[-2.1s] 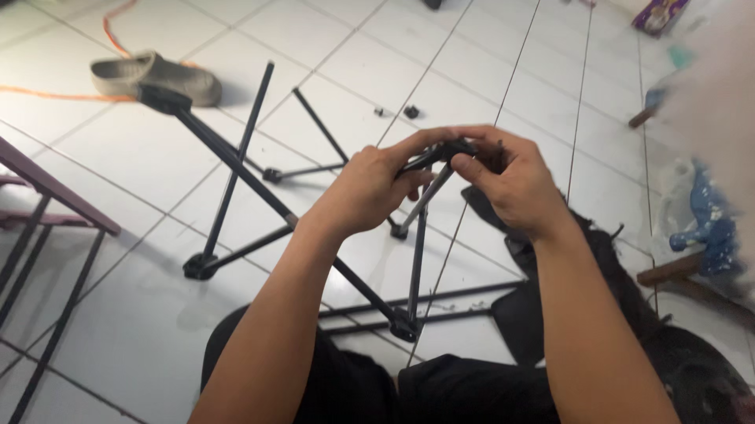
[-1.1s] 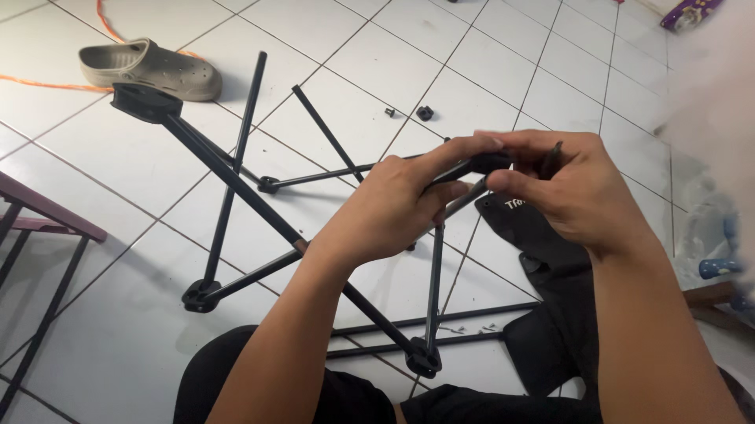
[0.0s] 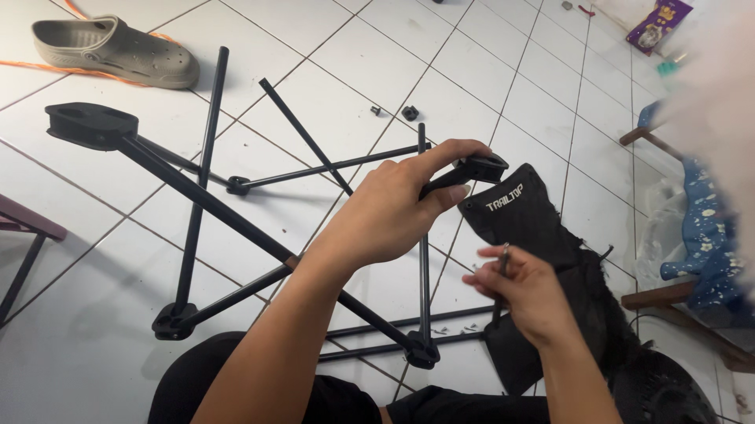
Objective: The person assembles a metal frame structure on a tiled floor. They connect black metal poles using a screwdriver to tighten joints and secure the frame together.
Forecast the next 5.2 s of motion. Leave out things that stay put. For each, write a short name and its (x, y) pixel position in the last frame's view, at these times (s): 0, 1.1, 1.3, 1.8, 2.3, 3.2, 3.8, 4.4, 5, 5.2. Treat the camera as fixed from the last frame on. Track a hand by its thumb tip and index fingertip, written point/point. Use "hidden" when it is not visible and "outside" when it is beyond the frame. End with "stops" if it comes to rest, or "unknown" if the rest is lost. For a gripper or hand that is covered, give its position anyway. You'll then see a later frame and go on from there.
black folding metal chair frame: (281, 243) (274, 247) (275, 246) (283, 242) (291, 232) (304, 212) (306, 214) (320, 213) stops
small black screwdriver: (503, 269) (534, 243) (518, 245) (502, 222) (499, 214) (483, 235) (481, 232) (481, 232) (478, 248) (469, 241)
small silver screw: hidden (495, 195) (481, 194) (469, 205) (467, 195) (465, 193) (463, 194) (465, 207) (467, 219) hidden
left hand: (463, 194)/(482, 157) (469, 207)/(487, 169) (467, 209)/(482, 174) (464, 202)/(484, 161) (457, 206)/(479, 161) (452, 198)/(470, 164) (453, 201)/(471, 168) (453, 211)/(471, 177) (451, 219)/(470, 187) (450, 221)/(471, 189)
right hand: (481, 271)/(478, 256) (503, 198)/(516, 199) (485, 196)/(496, 200) (469, 195)/(494, 207) (476, 213)/(493, 217) (475, 239)/(487, 233) (476, 240)/(486, 233) (477, 232)/(489, 246) (478, 234)/(488, 243) (471, 227)/(460, 242)

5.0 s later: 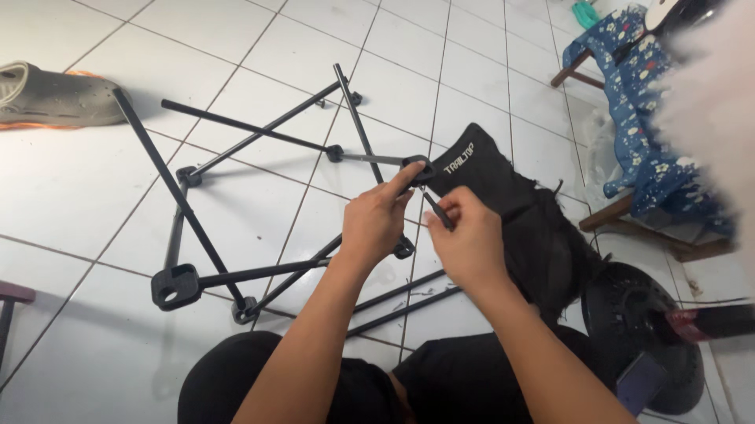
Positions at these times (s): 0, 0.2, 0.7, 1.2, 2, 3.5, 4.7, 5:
black folding metal chair frame: (293, 218) (293, 216) (288, 200) (292, 163) (303, 146) (391, 158) (405, 156) (408, 155)
small black screwdriver: (438, 211) (429, 207) (421, 204) (418, 261) (416, 261) (389, 213) (409, 220) (420, 228)
left hand: (408, 190)/(418, 158) (409, 192)/(419, 160) (401, 192)/(414, 165) (372, 184)/(383, 154) (372, 200)/(364, 211) (347, 164)/(355, 169) (372, 171)/(377, 159) (375, 170)/(373, 155)
right hand: (435, 199)/(445, 204) (428, 194)/(422, 209) (416, 193)/(408, 212) (411, 271)/(423, 269) (412, 265)/(434, 263) (384, 190)/(376, 191) (393, 224)/(394, 228) (418, 283)/(412, 284)

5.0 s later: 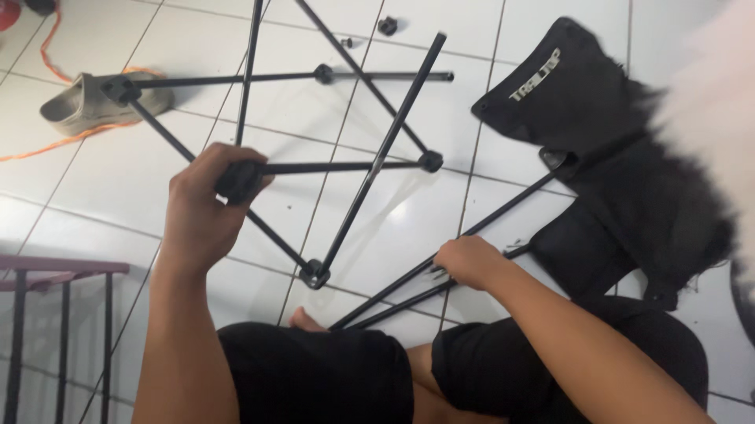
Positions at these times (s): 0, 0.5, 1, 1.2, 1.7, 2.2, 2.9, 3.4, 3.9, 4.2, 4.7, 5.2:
black folding metal chair frame: (321, 141) (321, 162) (332, 158) (330, 156) (321, 157) (309, 149) (311, 145) (336, 144) (274, 152) (261, 153) (258, 160) (252, 159)
small black screwdriver: (407, 215) (441, 226) (321, 184) (303, 180) (290, 195) (322, 202) (370, 195) (367, 167) (353, 162) (348, 190) (337, 205) (329, 198)
small silver screw: hidden hidden (271, 169) (269, 167) (253, 184) (277, 192) (303, 200) (285, 190) (297, 189) (304, 188) (307, 193) (311, 191)
left hand: (271, 175)/(258, 159) (261, 171)/(253, 144) (275, 177)/(268, 148) (280, 180)/(273, 152) (278, 187)/(273, 162) (297, 200)/(289, 175) (302, 197)/(296, 179) (311, 197)/(291, 172) (307, 196)/(293, 182) (295, 201)/(295, 182) (297, 203)/(297, 182) (293, 207)/(297, 185)
right hand: (456, 265)/(449, 266) (425, 241)/(429, 238) (276, 176)/(285, 170) (268, 186)/(285, 182) (254, 198)/(279, 194) (280, 207)/(310, 207) (314, 207)/(325, 179) (318, 189)/(315, 178) (342, 186)/(336, 161) (353, 204)/(357, 181) (353, 222)/(352, 202) (346, 219)/(347, 199)

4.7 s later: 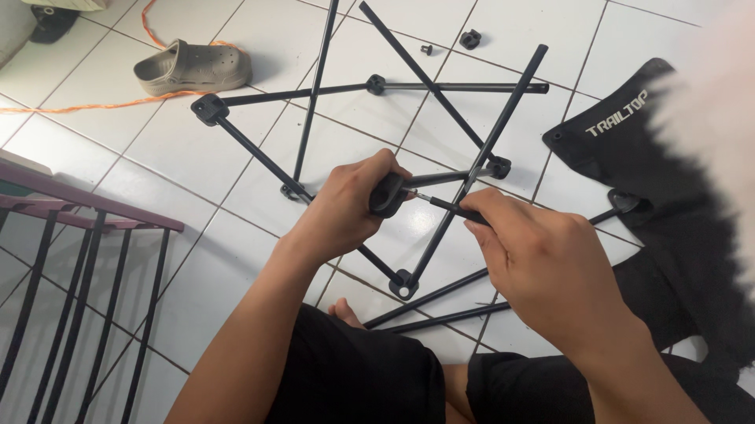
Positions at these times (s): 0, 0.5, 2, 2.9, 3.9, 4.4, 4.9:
black folding metal chair frame: (366, 153) (359, 151) (357, 139) (420, 136) (439, 140) (426, 138) (414, 133)
small black screwdriver: (455, 210) (449, 202) (420, 213) (435, 194) (435, 197) (430, 239) (430, 235)
left hand: (394, 200)/(403, 179) (388, 204)/(401, 182) (382, 214)/(395, 192) (397, 213)/(387, 191) (406, 220)/(406, 194) (413, 214)/(411, 195) (405, 216)/(412, 194)
right hand: (469, 229)/(472, 209) (465, 225)/(467, 205) (422, 225)/(448, 221) (424, 193)/(415, 190) (415, 199)/(407, 202) (438, 248)/(419, 238) (439, 241)/(416, 255)

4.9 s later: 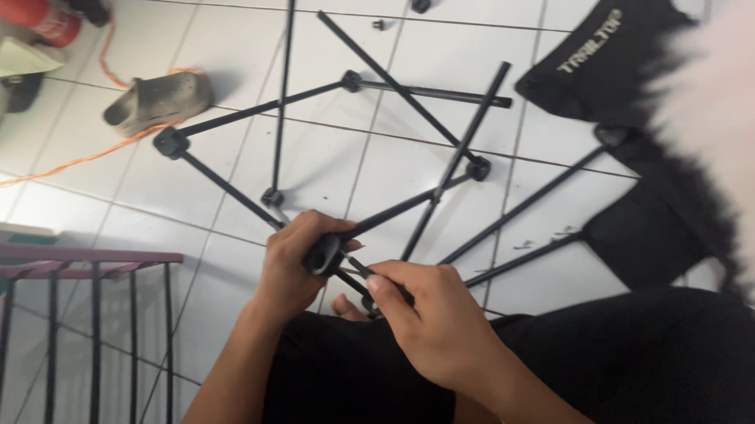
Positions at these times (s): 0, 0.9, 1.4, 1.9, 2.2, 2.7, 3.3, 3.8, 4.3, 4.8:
black folding metal chair frame: (340, 163) (339, 142) (307, 137) (335, 141) (359, 136) (366, 135) (371, 128) (370, 111) (382, 113) (388, 113)
small black screwdriver: (368, 273) (359, 250) (354, 237) (399, 243) (357, 259) (359, 257) (352, 271) (376, 208) (373, 173) (356, 172)
left hand: (353, 249)/(352, 226) (332, 235)/(340, 211) (334, 234)/(341, 211) (341, 232)/(336, 214) (344, 242)/(345, 215) (345, 246)/(344, 218) (354, 238)/(344, 220) (350, 191)/(340, 173) (338, 206)/(326, 179) (342, 212)/(325, 190)
right hand: (375, 279)/(360, 295) (362, 247)/(381, 247) (358, 255)/(375, 256) (355, 261)/(367, 233) (344, 262)/(346, 236) (348, 254)/(351, 239) (340, 249)/(348, 240) (369, 204)/(373, 186) (352, 176)/(352, 187) (339, 177)/(344, 192)

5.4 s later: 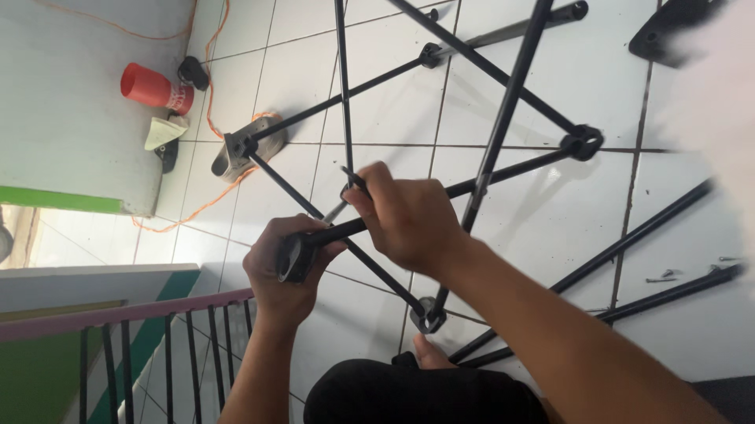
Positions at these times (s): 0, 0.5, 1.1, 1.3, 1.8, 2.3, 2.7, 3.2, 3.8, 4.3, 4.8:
black folding metal chair frame: (413, 153) (409, 170) (415, 180) (421, 180) (426, 179) (398, 182) (378, 180) (377, 174) (367, 177) (356, 180) (350, 179)
small black screwdriver: (355, 180) (352, 176) (342, 196) (340, 200) (349, 196) (354, 171) (378, 164) (395, 263) (363, 257) (371, 260) (384, 268)
left hand: (347, 246)/(320, 229) (348, 263)/(309, 216) (345, 258)/(312, 217) (352, 261)/(323, 221) (363, 252)/(336, 231) (358, 241)/(330, 221) (359, 236)/(331, 220) (353, 229)/(344, 214) (358, 238)/(349, 222) (357, 236)/(346, 226) (367, 233)/(345, 231)
right hand: (349, 189)/(365, 181) (342, 187)/(363, 195) (341, 209)/(364, 218) (342, 211)/(364, 222) (343, 209)/(368, 220) (338, 185)/(360, 194) (359, 165)/(371, 171) (352, 261)/(359, 251) (346, 260)/(363, 253) (350, 265)/(359, 252) (388, 283)/(389, 263)

